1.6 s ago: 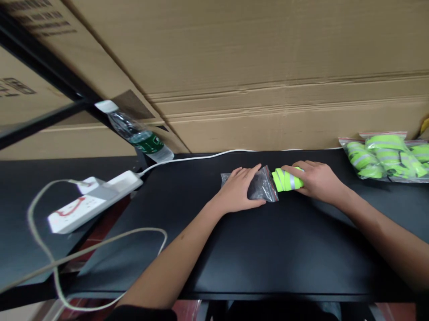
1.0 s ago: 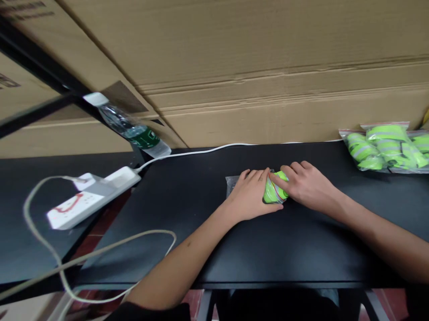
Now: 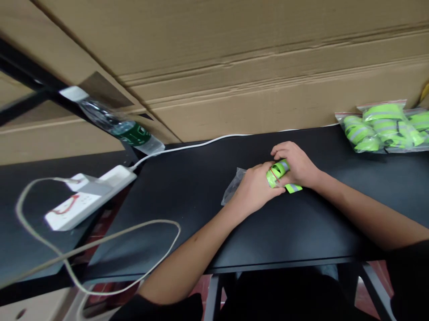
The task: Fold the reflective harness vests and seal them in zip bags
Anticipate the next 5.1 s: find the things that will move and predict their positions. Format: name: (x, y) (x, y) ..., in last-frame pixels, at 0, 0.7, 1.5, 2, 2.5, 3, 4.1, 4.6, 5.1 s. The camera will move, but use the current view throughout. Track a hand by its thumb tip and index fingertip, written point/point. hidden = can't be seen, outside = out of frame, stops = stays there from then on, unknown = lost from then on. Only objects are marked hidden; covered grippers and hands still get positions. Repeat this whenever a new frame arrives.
neon green reflective harness vest: (281, 175) (274, 167) (274, 178) (262, 176) (258, 167) (265, 167) (276, 221) (272, 214) (273, 215)
clear zip bag: (247, 185) (263, 185) (270, 179) (255, 169) (257, 166) (265, 168) (276, 215) (272, 210) (273, 211)
left hand: (283, 189)/(279, 172) (278, 177)/(271, 167) (285, 187)/(263, 147) (278, 184)/(284, 162) (278, 188)/(293, 174) (281, 193)/(289, 175) (273, 164)/(273, 164) (273, 173)/(273, 178) (274, 176)/(275, 179)
right hand: (271, 180)/(273, 163) (273, 159)/(281, 143) (268, 189)/(272, 172) (281, 186)/(269, 184) (281, 192)/(272, 191) (278, 185)/(284, 176) (296, 172)/(295, 166) (294, 181)/(306, 180) (297, 187)/(300, 185)

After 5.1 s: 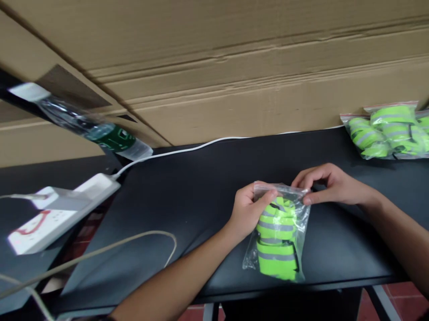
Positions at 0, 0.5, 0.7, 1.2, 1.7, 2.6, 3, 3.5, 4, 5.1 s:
neon green reflective harness vest: (278, 238) (280, 238) (281, 237) (280, 233) (284, 232) (297, 254) (303, 268) (310, 281) (298, 231) (302, 260)
clear zip bag: (278, 233) (280, 233) (281, 231) (280, 228) (285, 227) (298, 249) (303, 263) (311, 278) (299, 228) (302, 256)
left hand: (278, 191)/(278, 193) (279, 191)/(276, 191) (277, 188)/(274, 189) (271, 183)/(273, 187) (265, 179)/(266, 179) (268, 179)/(268, 176) (274, 214)/(275, 211) (274, 204)/(273, 204) (277, 173)/(277, 173) (286, 181)/(288, 183)
right hand: (305, 206)/(308, 201) (299, 204)/(302, 201) (299, 187)/(305, 196) (299, 186)/(306, 194) (295, 177)/(299, 183) (297, 180)/(297, 181) (296, 206)/(296, 210) (303, 198)/(301, 202) (290, 176)/(288, 173) (294, 194)/(293, 189)

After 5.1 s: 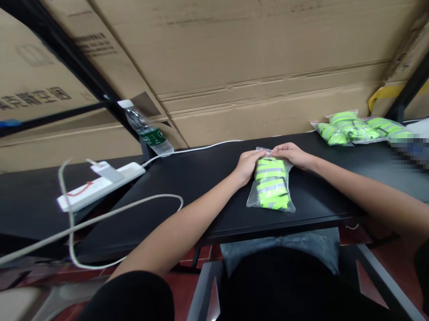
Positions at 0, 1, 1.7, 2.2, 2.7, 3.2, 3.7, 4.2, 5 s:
neon green reflective harness vest: (272, 183) (269, 186) (225, 150) (155, 170) (168, 162) stops
clear zip bag: (271, 180) (266, 187) (223, 149) (160, 164) (168, 162) stops
neon green reflective harness vest: (345, 120) (345, 120) (345, 120) (345, 120) (334, 119) (277, 144) (271, 156) (272, 146) (277, 153)
clear zip bag: (344, 119) (344, 119) (344, 119) (344, 119) (333, 117) (275, 144) (272, 160) (272, 147) (277, 153)
left hand: (267, 152)/(269, 154) (269, 150)/(268, 152) (234, 159)/(230, 144) (194, 159)/(179, 150) (246, 160)/(242, 157) (259, 148)/(261, 150) (264, 164)/(258, 166) (269, 157)/(256, 156) (271, 161)/(268, 168)
right hand: (270, 155)/(273, 159) (271, 152)/(278, 159) (287, 143)/(287, 140) (322, 129)/(335, 125) (339, 121)/(339, 119) (289, 142)/(287, 141) (281, 161)/(281, 155) (279, 157)/(275, 161) (283, 144)/(284, 145)

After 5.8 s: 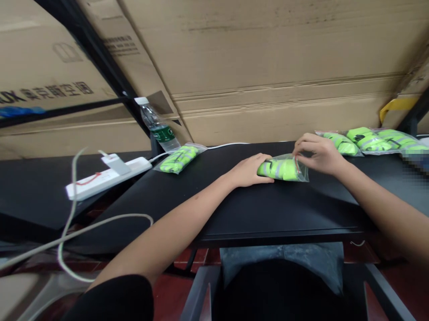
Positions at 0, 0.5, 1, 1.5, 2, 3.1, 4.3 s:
neon green reflective harness vest: (280, 169) (279, 166) (273, 161) (275, 165) (276, 165) (282, 155) (283, 165)
clear zip bag: (283, 169) (281, 167) (274, 160) (271, 165) (269, 165) (196, 143) (191, 146)
left hand: (274, 182)/(275, 160) (270, 176)/(271, 168) (266, 168)/(259, 168) (271, 176)/(266, 170) (272, 178)/(271, 166) (208, 145)/(179, 137) (274, 165)/(270, 165)
right hand: (296, 155)/(295, 158) (297, 156)/(308, 158) (290, 162)/(287, 151) (285, 173)/(279, 162) (281, 172)/(283, 164) (284, 166)/(287, 153) (289, 159)/(286, 154)

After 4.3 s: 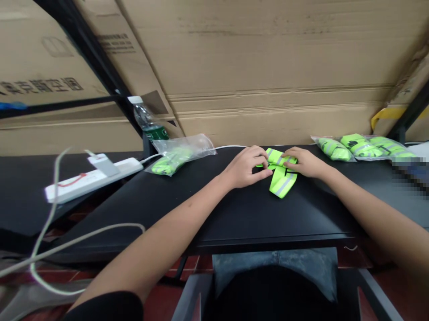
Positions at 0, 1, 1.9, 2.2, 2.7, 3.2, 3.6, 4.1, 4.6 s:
neon green reflective harness vest: (280, 169) (265, 170) (272, 168) (273, 168) (272, 169) (270, 161) (270, 171) (273, 175) (276, 172)
left hand: (271, 170)/(267, 169) (260, 159)/(267, 156) (268, 173)/(269, 173) (266, 178)/(260, 169) (267, 180)/(262, 174) (257, 170)/(261, 159) (253, 170)/(260, 175) (270, 194)/(272, 178) (267, 179)/(264, 174)
right hand: (285, 163)/(282, 159) (263, 179)/(268, 173) (279, 175)/(281, 171) (279, 177)/(279, 166) (277, 180)/(281, 172) (284, 165)/(278, 166) (272, 199)/(277, 190) (271, 192)/(271, 179) (284, 199)/(277, 174)

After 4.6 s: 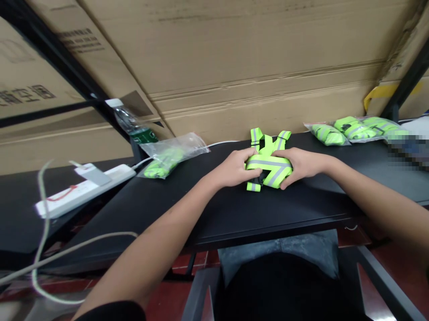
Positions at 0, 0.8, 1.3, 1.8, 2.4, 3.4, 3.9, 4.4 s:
neon green reflective harness vest: (269, 163) (270, 166) (269, 161) (270, 180) (270, 181) (264, 187) (268, 177) (267, 181)
left hand: (261, 171)/(256, 166) (270, 177)/(270, 163) (259, 175)/(258, 168) (269, 205)/(260, 204) (269, 195)/(268, 173) (210, 185)/(207, 176) (267, 222)/(264, 195) (272, 207)/(268, 194)
right hand: (280, 189)/(271, 165) (282, 170)/(273, 162) (280, 175)/(277, 168) (287, 205)/(282, 189) (289, 203)/(282, 180) (296, 199)/(284, 191) (328, 163)/(344, 151) (273, 196)/(266, 189)

